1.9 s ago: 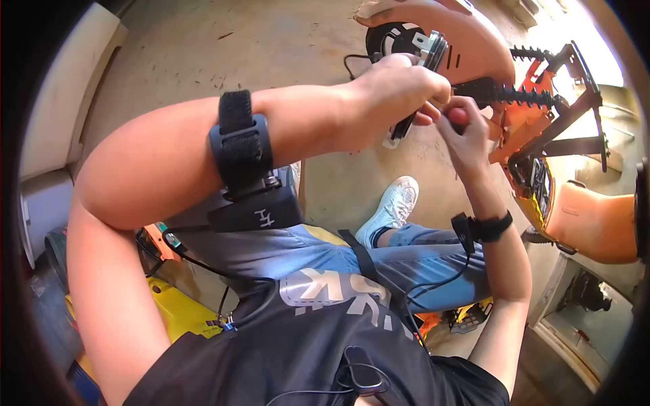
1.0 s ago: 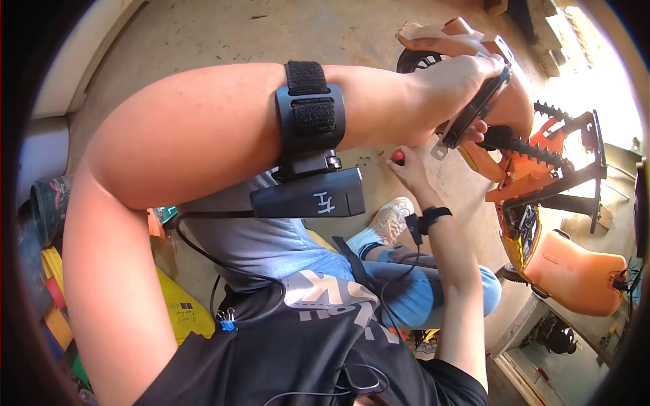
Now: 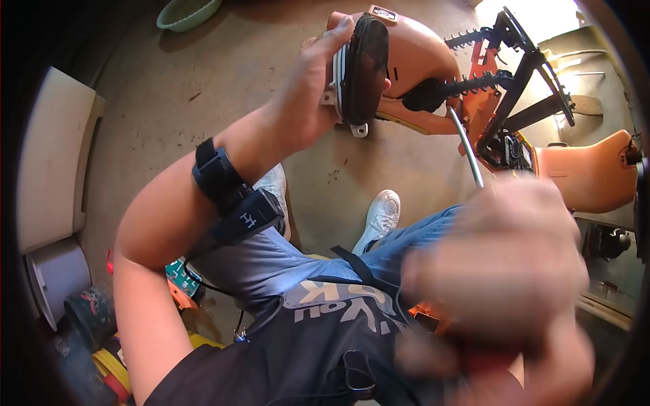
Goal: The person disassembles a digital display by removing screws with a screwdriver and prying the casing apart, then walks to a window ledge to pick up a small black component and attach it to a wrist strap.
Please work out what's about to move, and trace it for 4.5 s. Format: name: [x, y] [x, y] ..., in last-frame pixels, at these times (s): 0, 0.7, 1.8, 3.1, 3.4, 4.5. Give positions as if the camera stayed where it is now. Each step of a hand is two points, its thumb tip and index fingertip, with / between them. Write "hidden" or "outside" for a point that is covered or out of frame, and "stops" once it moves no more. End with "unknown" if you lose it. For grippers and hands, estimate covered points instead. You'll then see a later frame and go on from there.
digital display unit with white casing: [343, 76] [347, 66] [337, 68] [310, 64] [325, 63] [332, 77]
dark oval display cover: [366, 69] [380, 68] [378, 162] [401, 160] stops
red and black screwdriver: [473, 167] [416, 120] hidden [449, 126] [447, 89] [441, 96]
left hand: [348, 22]/[382, 49] [371, 31]/[378, 43] [324, 28]/[358, 45] [281, 25]/[331, 37] [300, 25]/[345, 40] [311, 41]/[347, 49]
right hand: [408, 272]/[425, 258] [388, 109]/[403, 94] [394, 164]/[390, 162] [504, 103]/[474, 111] [506, 108]/[484, 97] [498, 113]/[473, 103]

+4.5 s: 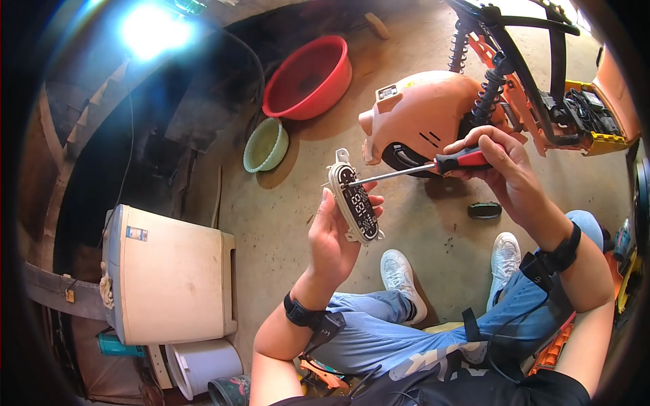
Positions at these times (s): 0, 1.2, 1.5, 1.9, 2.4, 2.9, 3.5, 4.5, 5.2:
digital display unit with white casing: [354, 202] [348, 205] [348, 205] [351, 203] [356, 206] [358, 208] [365, 212] stops
red and black screwdriver: [432, 165] [439, 183] [439, 181] [438, 183] [442, 175] [444, 175] [452, 178] [454, 182] [448, 184]
left hand: [323, 191]/[355, 172] [330, 195]/[352, 179] [331, 195]/[354, 182] [327, 189]/[354, 183] [336, 188]/[361, 183] [337, 188]/[359, 183] [343, 190]/[366, 187] [346, 192]/[368, 190] [347, 192]/[368, 192]
right hand: [488, 134]/[466, 142] [476, 157]/[461, 186] [471, 165]/[463, 180] [471, 182]/[469, 164] [477, 165]/[476, 149] [478, 175]/[479, 150] [488, 165]/[486, 144] [484, 170]/[488, 146] [475, 172]/[478, 149]

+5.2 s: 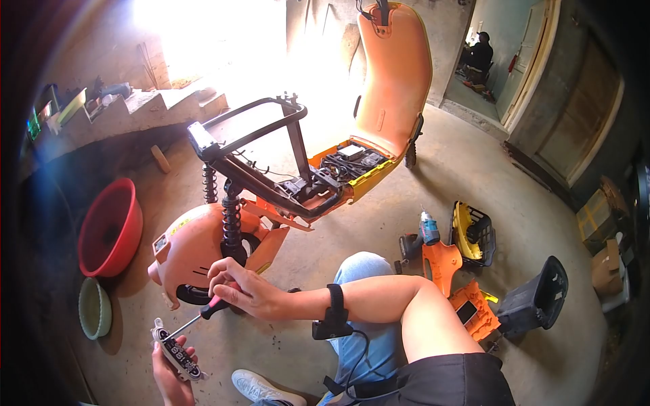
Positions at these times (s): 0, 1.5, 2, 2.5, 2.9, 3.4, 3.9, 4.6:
digital display unit with white casing: [177, 354] [176, 353] [176, 353] [177, 355] [176, 361] [181, 366] [184, 364] [187, 369]
red and black screwdriver: [204, 313] [202, 313] [204, 314] [206, 317] [214, 316] [215, 326] [222, 334] [229, 369]
left hand: [154, 342]/[169, 336] [153, 343]/[169, 335] [155, 342]/[170, 335] [153, 345]/[170, 336] [151, 352]/[168, 339] [153, 357]/[166, 342] [155, 361]/[167, 342] [161, 366]/[172, 350]
right hand: [217, 296]/[214, 278] [222, 295]/[214, 276] [222, 294]/[215, 276] [226, 290]/[220, 275] [237, 293]/[226, 276] [242, 310]/[232, 282] [253, 307]/[249, 283] [259, 360]/[251, 333]

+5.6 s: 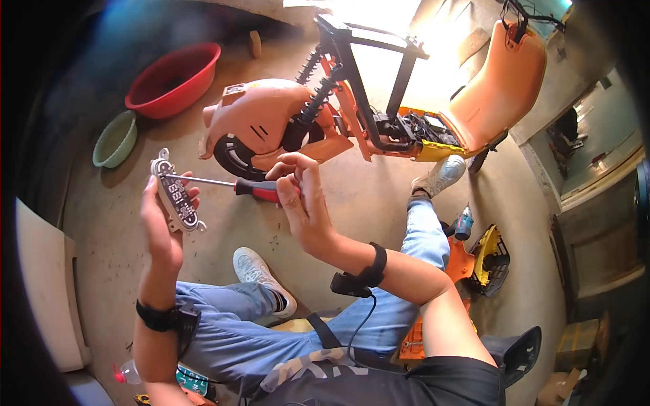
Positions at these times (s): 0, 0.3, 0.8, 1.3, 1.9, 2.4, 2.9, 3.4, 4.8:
digital display unit with white casing: [176, 195] [186, 180] [230, 190] [243, 205] [242, 190] [252, 175] [239, 192] [240, 195] [246, 199]
red and black screwdriver: [237, 187] [255, 177] [316, 161] [334, 159] [322, 161] [342, 144] [330, 158] [328, 161] [334, 167]
small black screw: hidden hidden hidden hidden [234, 174] [256, 163] [248, 180] [246, 182] [249, 186]
left hand: [152, 177]/[174, 169] [162, 164]/[185, 151] [208, 176]/[239, 173] [220, 189]/[251, 186] [210, 175]/[243, 169] [228, 157]/[256, 155] [219, 173]/[242, 172] [220, 177]/[242, 173] [225, 180]/[249, 177]
right hand: [277, 185]/[282, 161] [293, 183]/[302, 155] [384, 136]/[363, 121] [397, 130]/[377, 108] [368, 134]/[362, 119] [381, 125]/[379, 107] [372, 128]/[367, 115] [373, 133]/[367, 118] [372, 141]/[370, 120]

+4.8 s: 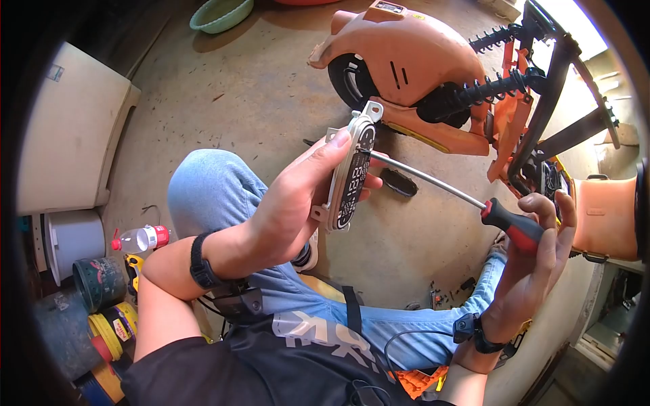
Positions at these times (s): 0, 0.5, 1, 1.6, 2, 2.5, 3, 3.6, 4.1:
digital display unit with white casing: [350, 173] [347, 171] [346, 170] [320, 158] [322, 162] [332, 171] [361, 207] [309, 157] [298, 154]
red and black screwdriver: [483, 208] [481, 202] [482, 201] [499, 210] [495, 209] [479, 244] [432, 252] [413, 186] [375, 200]
small black screw: [364, 150] [357, 147] [357, 145] [368, 151] [368, 156] [372, 174] [388, 233] hidden hidden
left hand: [334, 131]/[371, 140] [329, 130]/[367, 139] [326, 127]/[366, 138] [347, 149]/[343, 115] [352, 156]/[346, 117] [366, 170]/[362, 131] [388, 230]/[393, 195] [331, 145]/[334, 115] [317, 141]/[325, 113]
right hand: [550, 232]/[556, 189] [560, 229]/[554, 184] [542, 230]/[549, 186] [555, 248]/[572, 195] [552, 246]/[568, 193] [530, 240]/[530, 199] [385, 245]/[417, 234] [393, 185]/[403, 177] [367, 205]/[373, 201]

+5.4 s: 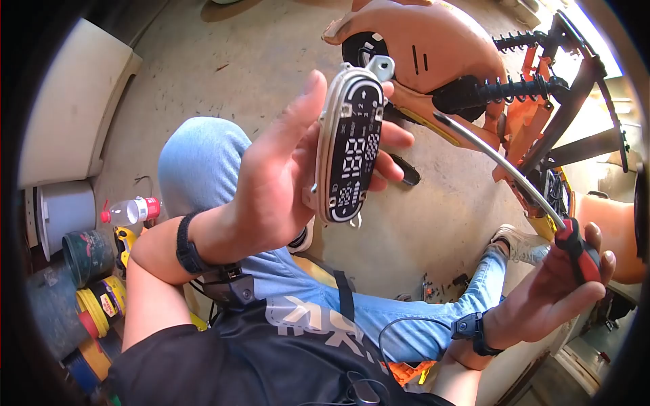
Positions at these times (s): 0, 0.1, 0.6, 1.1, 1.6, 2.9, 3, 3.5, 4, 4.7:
digital display unit with white casing: [351, 145] [357, 152] [365, 156] [364, 145] [360, 144] [357, 151] stops
red and black screwdriver: [557, 223] [552, 221] [534, 218] [522, 213] [514, 208] [505, 207] [504, 208] [502, 212] [502, 210] [504, 204]
small black screw: [379, 113] [387, 121] [395, 131] [390, 118] [384, 115] [383, 125] [384, 127] stops
left hand: [303, 69]/[380, 94] [304, 68]/[392, 100] [310, 69]/[398, 106] [321, 79]/[404, 124] [326, 81]/[400, 134] [339, 94]/[383, 110] [341, 98]/[385, 114] stops
right hand: [598, 303]/[606, 252] [597, 297]/[605, 246] [594, 291]/[599, 231] [582, 301]/[576, 230] [579, 279]/[567, 228] [557, 286]/[579, 216] [568, 297]/[583, 218] [562, 288]/[583, 227] [573, 276]/[584, 221] [556, 256]/[581, 228]

